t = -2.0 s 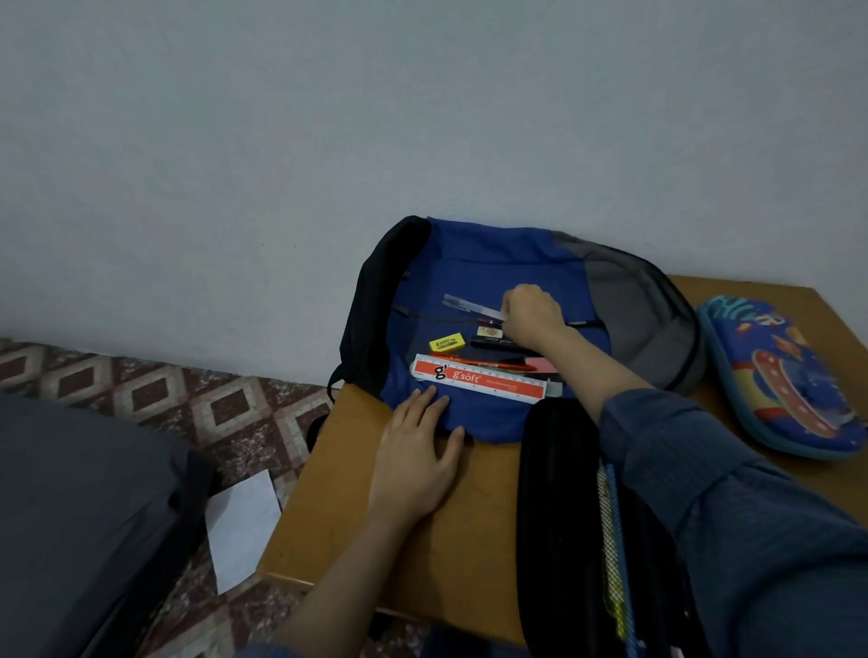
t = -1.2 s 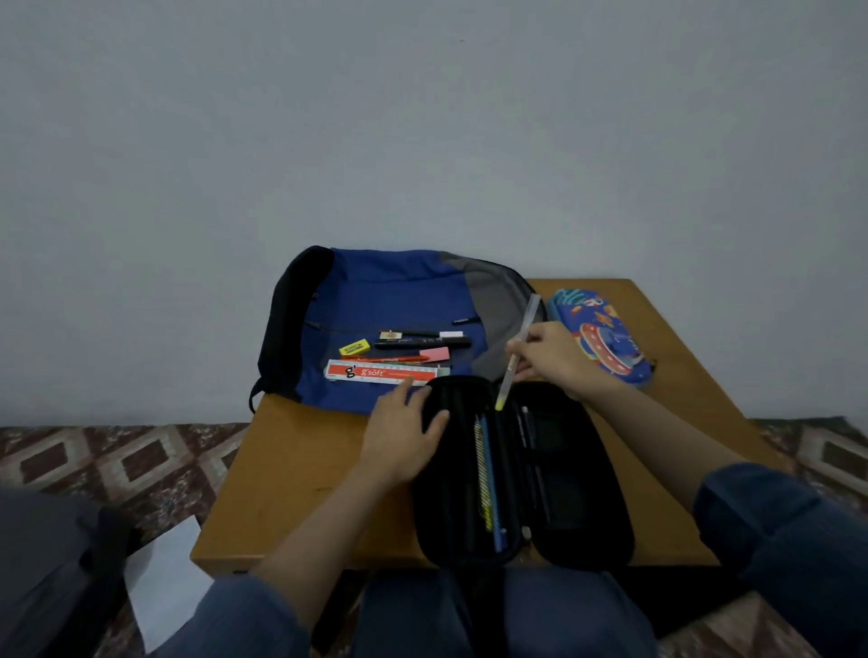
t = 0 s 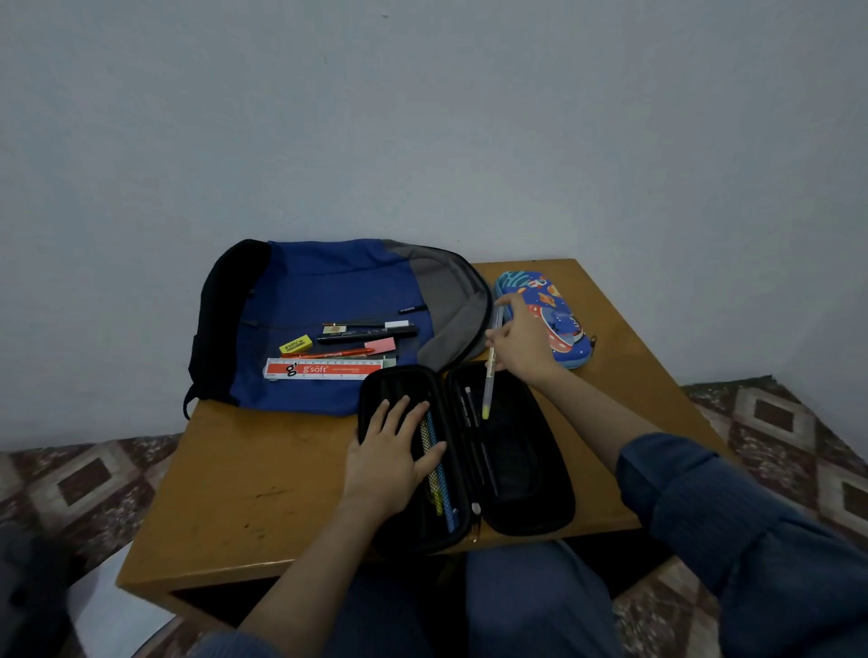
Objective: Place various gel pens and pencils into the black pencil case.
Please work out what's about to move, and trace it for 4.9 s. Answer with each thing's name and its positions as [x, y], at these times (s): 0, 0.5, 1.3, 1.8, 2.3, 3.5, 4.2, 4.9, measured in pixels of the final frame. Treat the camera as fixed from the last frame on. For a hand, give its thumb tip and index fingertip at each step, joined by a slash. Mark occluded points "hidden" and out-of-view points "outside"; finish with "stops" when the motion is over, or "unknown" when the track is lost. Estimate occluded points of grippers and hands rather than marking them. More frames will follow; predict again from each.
clear gel pen with yellow tip: [492, 364] [488, 380] [494, 448] stops
orange gel pen: [335, 354] [335, 354] [335, 354] [335, 354] [335, 354] hidden [324, 325] [353, 298]
red and white ruler: [325, 368] [325, 368] [325, 368] [325, 368] [325, 368] [323, 372] [328, 339] [339, 330]
left hand: [440, 438]/[425, 393] [440, 438]/[425, 392] [440, 437]/[424, 393] [440, 435]/[423, 392] [336, 398]/[320, 368] [309, 412]/[293, 377] stops
right hand: [489, 332]/[493, 305] [487, 348]/[485, 330] [482, 399]/[474, 389] [482, 397]/[478, 389] [461, 371]/[465, 365] [319, 371]/[322, 348] [338, 327]/[334, 323] [359, 309]/[369, 317]

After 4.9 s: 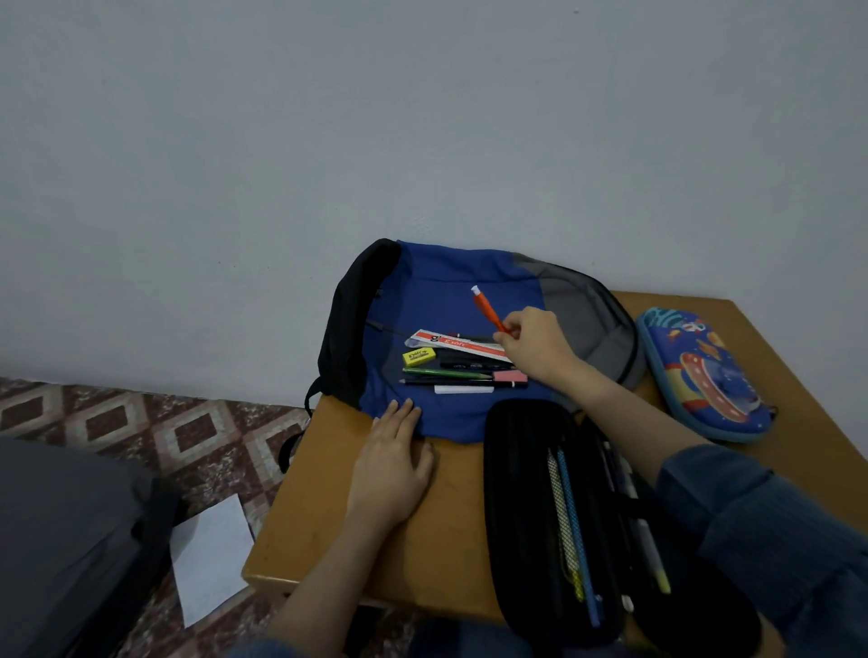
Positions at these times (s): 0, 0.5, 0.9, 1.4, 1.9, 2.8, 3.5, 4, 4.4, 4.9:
orange gel pen: [496, 319] [621, 378] [660, 416] [682, 437] [667, 458] [682, 540] [677, 536] [668, 541] stops
red and white ruler: [461, 346] [461, 346] [461, 346] [461, 346] [461, 346] [461, 346] [461, 346] [461, 346] [467, 343] [490, 330]
left hand: [432, 434]/[418, 393] [475, 420]/[454, 382] [608, 505]/[587, 439] [605, 505]/[589, 440] [608, 505]/[590, 439] [608, 504]/[591, 438] [609, 507]/[592, 441] [442, 417]/[418, 381] [445, 414]/[425, 377] [443, 411]/[424, 373]
right hand: [498, 331]/[506, 341] [599, 351]/[610, 360] [641, 391]/[654, 332] [652, 405]/[660, 357] [634, 432]/[631, 394] [627, 465]/[629, 453] [631, 451]/[626, 446] [578, 380]/[575, 377] [484, 352]/[496, 335] [525, 339]/[521, 348]

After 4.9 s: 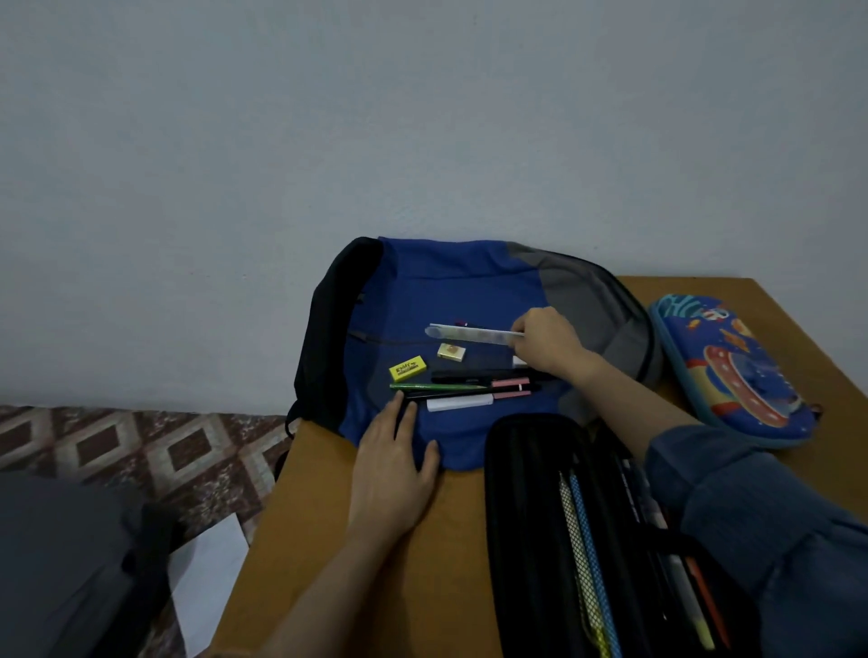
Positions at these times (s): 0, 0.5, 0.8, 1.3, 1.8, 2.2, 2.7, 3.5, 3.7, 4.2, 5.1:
dark blue pen: hidden hidden hidden hidden hidden hidden hidden [463, 354] [496, 353] [809, 496] outside
green pencil: [438, 387] [438, 387] [438, 387] [438, 387] [438, 387] [432, 363] [438, 385] stops
black pencil: [461, 393] [461, 393] [461, 393] [461, 393] [455, 396] [454, 359] [459, 349] [467, 350] stops
red and white ruler: [481, 335] [459, 359] [467, 357] [476, 328] stops
small white patterned lead case: [460, 402] [460, 402] [460, 402] [460, 402] [460, 402] [462, 372] [463, 394] stops
left hand: [434, 431]/[410, 388] [435, 433]/[410, 388] [434, 433]/[410, 388] [436, 435]/[412, 393] [435, 436]/[413, 394] [437, 435]/[416, 393] [435, 435]/[414, 392] [434, 435]/[414, 394] [435, 440]/[415, 399] [615, 508]/[592, 435] [629, 534]/[613, 467]
right hand: [522, 340]/[518, 350] [493, 352]/[491, 355] [494, 357]/[496, 351] [478, 377]/[484, 367] [474, 402]/[476, 379] [479, 359]/[476, 354] [486, 358]/[478, 364] [485, 376]/[476, 367] [492, 345]/[494, 337] [632, 385]/[643, 295] [684, 452]/[672, 409]

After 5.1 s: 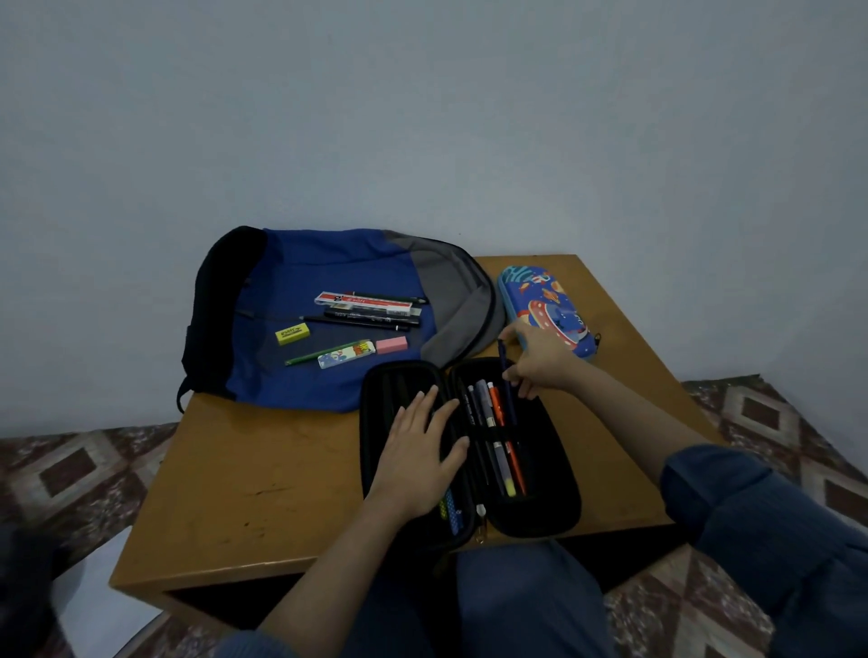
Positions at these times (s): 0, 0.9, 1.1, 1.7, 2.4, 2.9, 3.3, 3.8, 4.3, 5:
dark blue pen: [507, 387] [521, 455] stops
green pencil: [323, 353] [323, 353] [322, 351] [326, 354] [368, 392] [395, 453] [432, 470] stops
left hand: [465, 430]/[456, 388] [377, 370]/[375, 358] [305, 358]/[308, 350] [309, 357]/[303, 354] [371, 408]/[369, 410] [397, 465]/[387, 435] [413, 445]/[418, 457] [419, 443]/[402, 416] [369, 320]/[364, 310] [396, 309]/[390, 295]
right hand: [508, 373]/[500, 344] [444, 391]/[441, 364] [443, 392]/[439, 363] [443, 392]/[439, 361] [398, 434]/[415, 413] [420, 415]/[437, 428] [438, 400]/[432, 405] [441, 406]/[435, 377] [447, 336]/[446, 313] [451, 339]/[450, 320]

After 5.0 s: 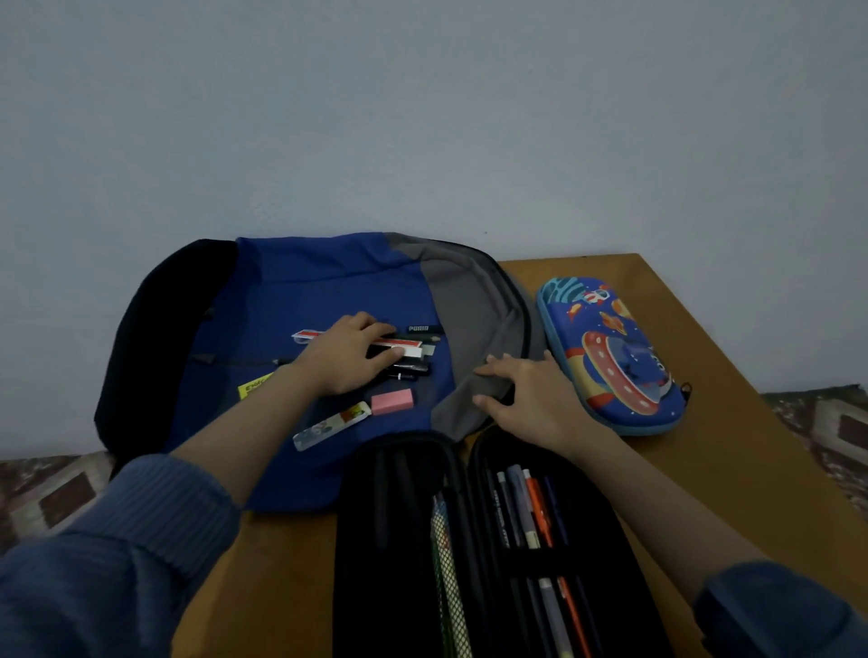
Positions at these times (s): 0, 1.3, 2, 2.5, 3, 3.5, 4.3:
black pencil with red end: [400, 335] [355, 318] [382, 527] [427, 630] [432, 648] hidden hidden
black pencil: [387, 376] [387, 376] hidden hidden hidden [342, 420] [350, 400]
black marker: [400, 366] [400, 366] [400, 366] [400, 366] [400, 366] [400, 366] [366, 392]
left hand: [400, 346]/[393, 322] [342, 343]/[338, 305] [392, 552]/[366, 485] [420, 581]/[421, 604] [389, 529]/[382, 516] [313, 418]/[320, 398] [333, 403]/[341, 398]
right hand: [472, 392]/[472, 361] [479, 411]/[478, 367] [471, 492]/[470, 426] [471, 492]/[470, 426] [471, 490]/[468, 424] [468, 465]/[471, 429] [465, 468]/[471, 429]

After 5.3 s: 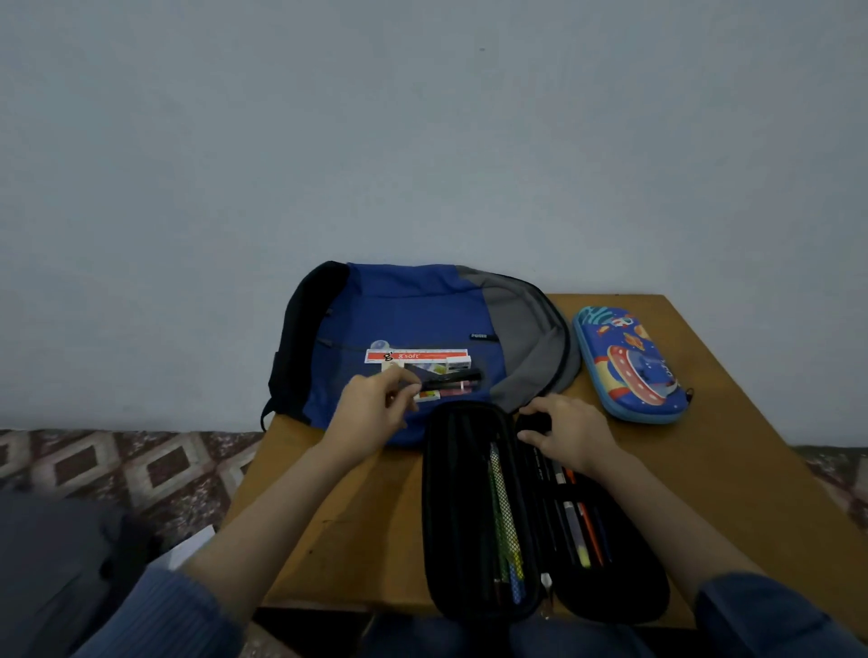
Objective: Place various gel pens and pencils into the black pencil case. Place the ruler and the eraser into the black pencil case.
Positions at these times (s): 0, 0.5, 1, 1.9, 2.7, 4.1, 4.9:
black pencil: [427, 387] [406, 408] [420, 442] [480, 522] hidden hidden hidden
clear patterned ruler with round end: [423, 364] [423, 364] [423, 364] [423, 364] [422, 359] [480, 361] [483, 486]
left hand: [414, 382]/[415, 384] [419, 437]/[408, 410] [448, 467]/[448, 473] [499, 516]/[484, 529] [388, 442]/[381, 420] [419, 424]/[412, 424] [434, 492]/[435, 504]
right hand: [516, 428]/[519, 406] [515, 426]/[519, 404] [516, 426]/[519, 404] [515, 426]/[519, 403] [441, 374]/[441, 375] [499, 346]/[493, 356] [497, 466]/[493, 473]

